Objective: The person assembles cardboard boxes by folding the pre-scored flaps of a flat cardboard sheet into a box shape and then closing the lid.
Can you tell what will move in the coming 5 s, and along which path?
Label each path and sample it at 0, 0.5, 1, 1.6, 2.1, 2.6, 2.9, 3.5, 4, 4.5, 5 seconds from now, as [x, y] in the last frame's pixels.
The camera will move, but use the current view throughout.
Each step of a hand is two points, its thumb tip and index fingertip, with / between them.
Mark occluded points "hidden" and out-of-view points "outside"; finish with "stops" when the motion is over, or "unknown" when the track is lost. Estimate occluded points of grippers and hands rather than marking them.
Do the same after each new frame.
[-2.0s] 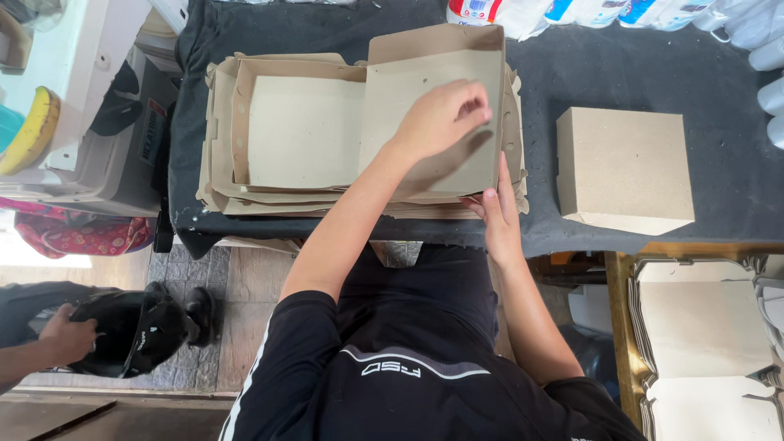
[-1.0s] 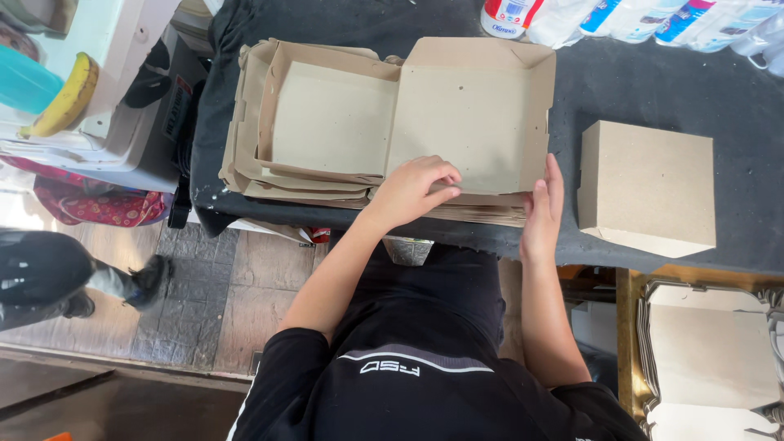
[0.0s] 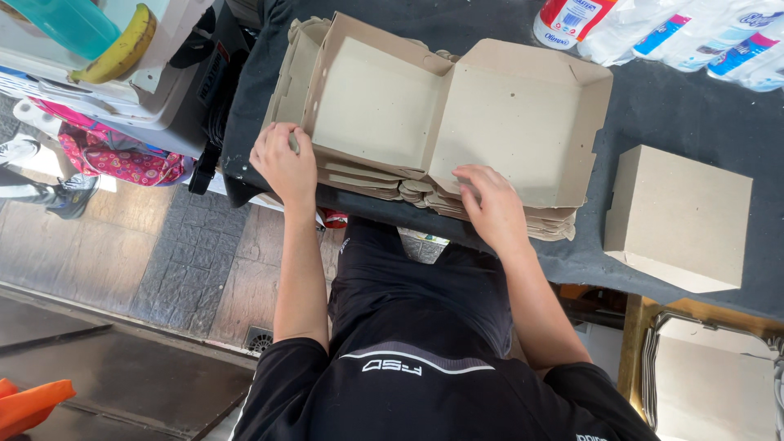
brown cardboard clamshell box: [441, 125] [450, 122] [456, 123] [460, 122] [464, 123] [461, 124] [462, 122] [462, 123] [465, 120] stops
left hand: [299, 131]/[299, 134] [331, 122]/[323, 120] [383, 138]/[366, 130] [422, 149]/[398, 137] [433, 155]/[411, 140] [431, 157]/[409, 143] [428, 155]/[405, 141] [426, 157]/[404, 144] [433, 169]/[410, 153] [433, 178]/[410, 163] [424, 186]/[411, 170]
right hand: [462, 189]/[453, 174] [423, 176]/[416, 168] [425, 185]/[423, 182] [431, 185]/[426, 180] [431, 187]/[433, 183] [433, 184]/[431, 179] [431, 182]/[427, 174] [430, 180]/[427, 170] [440, 140]/[435, 124] [421, 143]/[425, 127] [465, 81]/[460, 72]

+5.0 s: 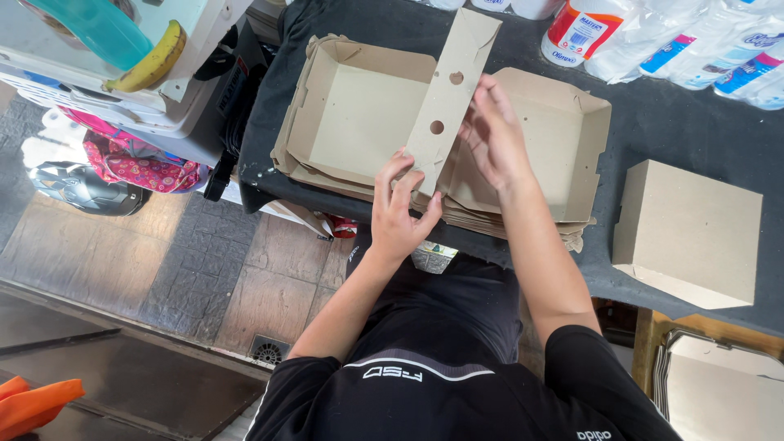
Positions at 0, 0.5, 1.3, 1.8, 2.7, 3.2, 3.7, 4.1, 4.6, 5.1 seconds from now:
brown cardboard clamshell box: [472, 125] [475, 128] [464, 129] [448, 130] [442, 131] [441, 133] [437, 134] [440, 139] [435, 142] [441, 139]
left hand: [435, 191]/[423, 176] [439, 200]/[427, 187] [412, 199]/[408, 163] [350, 160]/[336, 124] [376, 189]/[366, 151] [326, 167]/[315, 132] [287, 142]/[268, 122] [354, 132]/[341, 108] [359, 137]/[335, 110] [366, 137]/[349, 112]
right hand: [477, 92]/[471, 84] [485, 60]/[491, 67] [510, 45]/[485, 30] [475, 102]/[471, 95] [452, 75]/[457, 66] [442, 86]/[457, 61] [415, 146]/[417, 125] [395, 184]/[401, 152] [398, 186]/[402, 155] [450, 177]/[448, 156]

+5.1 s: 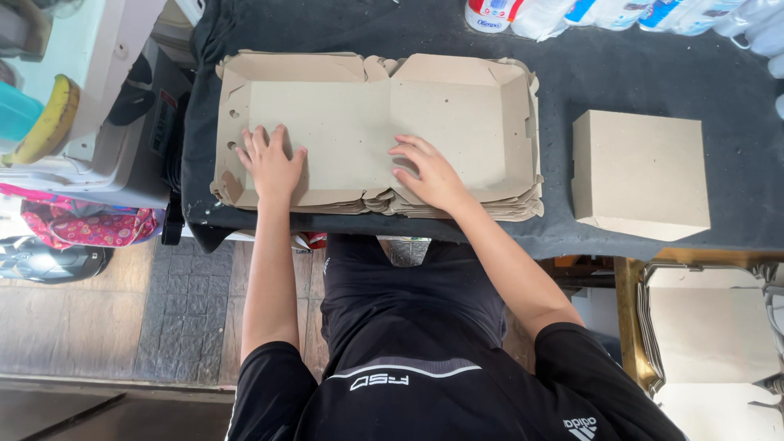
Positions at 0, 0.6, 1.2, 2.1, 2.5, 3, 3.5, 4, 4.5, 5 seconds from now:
brown cardboard clamshell box: [382, 135] [399, 132] stops
brown cardboard clamshell box: [641, 172] [641, 172] [635, 172] [645, 178] [669, 165] [667, 171] [653, 146] [602, 126] [571, 105] [523, 106]
left hand: [305, 150]/[282, 128] [503, 181]/[504, 160] [587, 217]/[597, 198] [603, 223]/[635, 190] [626, 225]/[656, 191] [632, 234]/[642, 183] [615, 234]/[618, 181] [591, 216]/[573, 168] [560, 206]/[529, 154] [465, 171]/[418, 137]
right hand: [396, 173]/[389, 153] [610, 159]/[619, 146] [695, 198]/[727, 196] [722, 217]/[732, 221] outside [714, 242]/[713, 206] [667, 219]/[694, 198] [652, 199]/[679, 192] [582, 202]/[658, 171] [563, 195]/[612, 161]

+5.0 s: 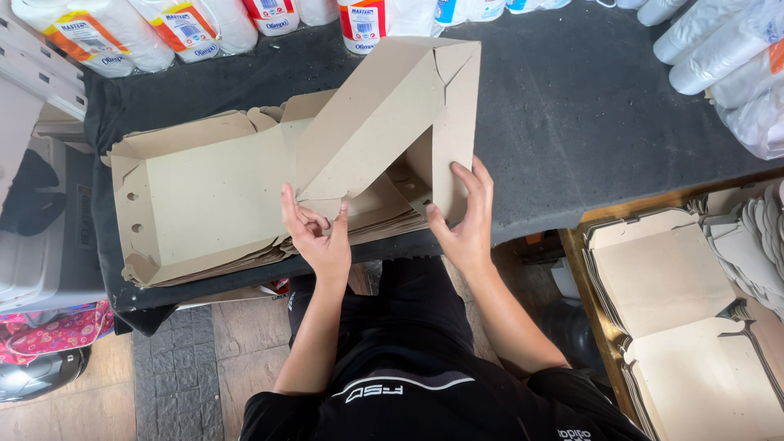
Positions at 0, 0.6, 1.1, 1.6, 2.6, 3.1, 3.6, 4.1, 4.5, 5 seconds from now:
brown cardboard clamshell box: [398, 123] [389, 125] [395, 127] [384, 131] [369, 120] [337, 132] [336, 135] [331, 137] [341, 146] [382, 148]
left hand: [342, 204]/[278, 188] [405, 214]/[401, 192] [409, 210]/[413, 200] [418, 218]/[424, 178] [411, 204]/[409, 187] [408, 208]/[404, 179] [412, 215]/[414, 200] [414, 215]/[416, 215] [410, 222]/[412, 186] [406, 220]/[403, 157]
right hand: [431, 206]/[457, 166] [411, 206]/[428, 169] [412, 220]/[436, 176] [432, 221]/[467, 180] [391, 233]/[421, 185] [402, 227]/[439, 182] [404, 224]/[436, 183] [407, 228]/[436, 187] [403, 242]/[451, 192] [421, 222]/[472, 183]

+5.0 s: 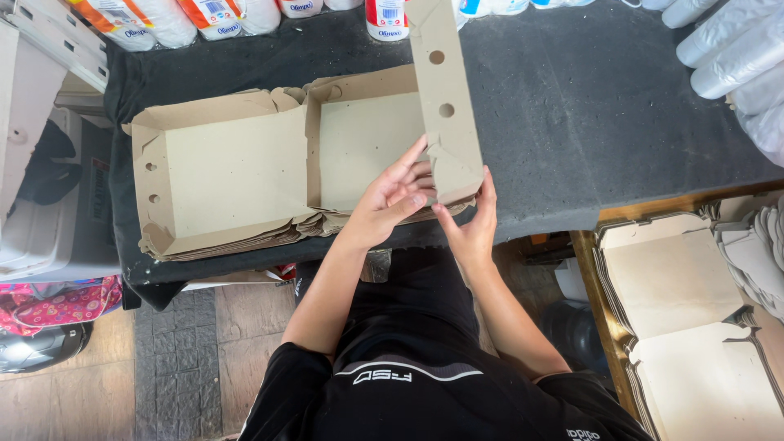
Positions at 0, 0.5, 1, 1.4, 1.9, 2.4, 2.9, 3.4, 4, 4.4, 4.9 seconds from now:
brown cardboard clamshell box: [404, 129] [405, 138] [421, 137] [412, 139] [384, 142] [379, 142] [398, 138] [422, 133] [427, 137] [421, 137] [428, 141]
left hand: [427, 199]/[427, 138] [419, 218]/[423, 202] [331, 209]/[339, 208] [350, 223]/[351, 223] [353, 228]/[353, 231] [347, 224]/[352, 221] [359, 171]/[365, 157] [309, 113]/[310, 111] [321, 122]/[318, 113] [326, 122]/[320, 114] [323, 112]/[323, 104]
right hand: [436, 207]/[491, 170] [456, 188]/[482, 160] [473, 184]/[491, 175] [473, 181]/[488, 165] [408, 209]/[451, 162] [406, 212]/[436, 160] [432, 195]/[472, 164] [454, 182]/[489, 155] [455, 188]/[489, 162] [446, 196]/[483, 165] [458, 196]/[493, 168]

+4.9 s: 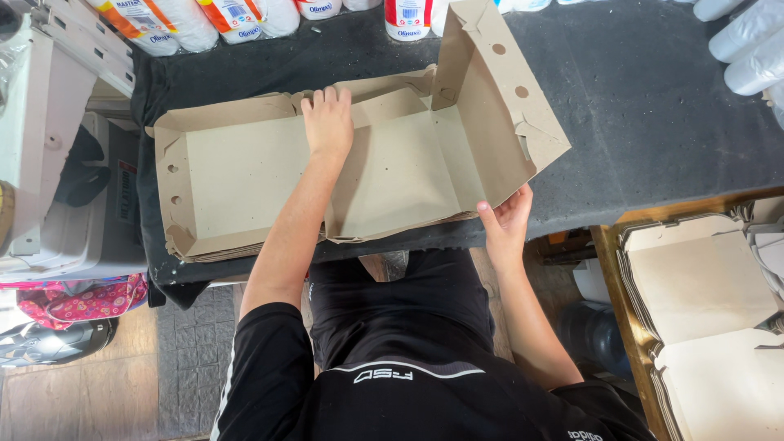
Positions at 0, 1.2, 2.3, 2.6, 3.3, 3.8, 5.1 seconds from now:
brown cardboard clamshell box: [447, 145] [440, 161] [433, 155] [431, 155] [433, 151] [431, 151] [425, 149]
left hand: [341, 115]/[341, 107] [429, 113]/[429, 87] [420, 112]/[420, 91] [421, 110]/[418, 93] [468, 211]/[469, 194] [470, 214]/[467, 207] [461, 202]/[463, 199]
right hand: [479, 201]/[515, 172] [476, 214]/[513, 186] [453, 215]/[498, 183] stops

